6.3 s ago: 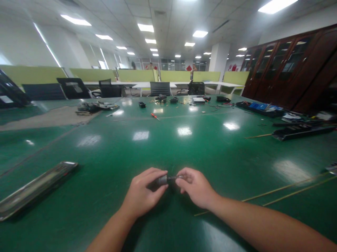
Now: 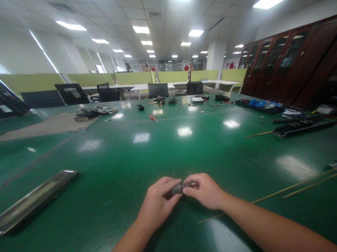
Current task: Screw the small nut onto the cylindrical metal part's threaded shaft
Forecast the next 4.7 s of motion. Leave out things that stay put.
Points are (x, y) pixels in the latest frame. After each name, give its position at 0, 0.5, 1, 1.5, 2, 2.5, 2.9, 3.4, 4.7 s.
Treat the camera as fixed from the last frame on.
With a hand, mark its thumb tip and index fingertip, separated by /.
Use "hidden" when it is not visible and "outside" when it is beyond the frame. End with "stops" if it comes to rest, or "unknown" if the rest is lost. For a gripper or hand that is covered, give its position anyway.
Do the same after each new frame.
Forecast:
cylindrical metal part with threaded shaft: (177, 189) (177, 189) (176, 189) (175, 189) (175, 189) (174, 188) (173, 188) (173, 187) (169, 187)
left hand: (179, 193)/(183, 183) (178, 192)/(183, 182) (178, 193)/(182, 183) (177, 193)/(181, 182) (177, 193)/(181, 183) (176, 192)/(180, 182) (176, 192)/(180, 181) (175, 192)/(179, 181) (172, 190)/(176, 179)
right hand: (184, 191)/(182, 191) (184, 191)/(183, 192) (184, 191)/(183, 192) (184, 190)/(183, 192) (185, 190)/(184, 192) (185, 189)/(184, 189) (185, 188)/(184, 188) (186, 186)/(185, 186) (185, 183)/(186, 184)

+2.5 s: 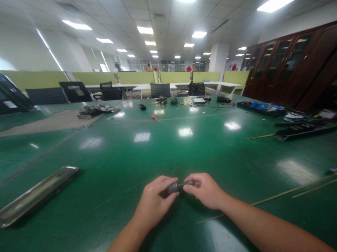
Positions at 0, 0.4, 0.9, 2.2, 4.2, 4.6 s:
right hand: (185, 188)/(184, 189) (185, 188)/(184, 187) (185, 186)/(184, 186) (185, 182)/(185, 184) (184, 185)/(184, 186) (179, 202)/(179, 201)

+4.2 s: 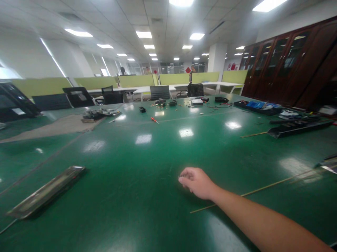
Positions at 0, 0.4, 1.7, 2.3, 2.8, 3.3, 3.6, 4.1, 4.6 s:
cylindrical metal part with threaded shaft: hidden hidden hidden hidden (163, 168) (170, 175) (173, 178) stops
right hand: (179, 180)/(180, 181) (175, 194)/(175, 194) (175, 194)/(175, 194) (176, 193)/(175, 193) (182, 177)/(177, 167) (185, 181)/(180, 167) (182, 182)/(179, 174) (181, 182)/(178, 179) (181, 182)/(179, 180)

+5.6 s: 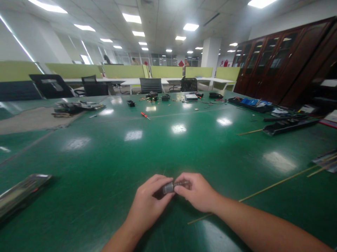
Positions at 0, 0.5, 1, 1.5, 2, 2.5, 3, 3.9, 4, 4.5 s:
right hand: (176, 190)/(174, 189) (177, 189)/(175, 189) (177, 188)/(175, 188) (176, 188)/(175, 188) (176, 187)/(175, 187) (177, 186)/(177, 186) (177, 185)/(177, 186) (178, 183)/(178, 183) stops

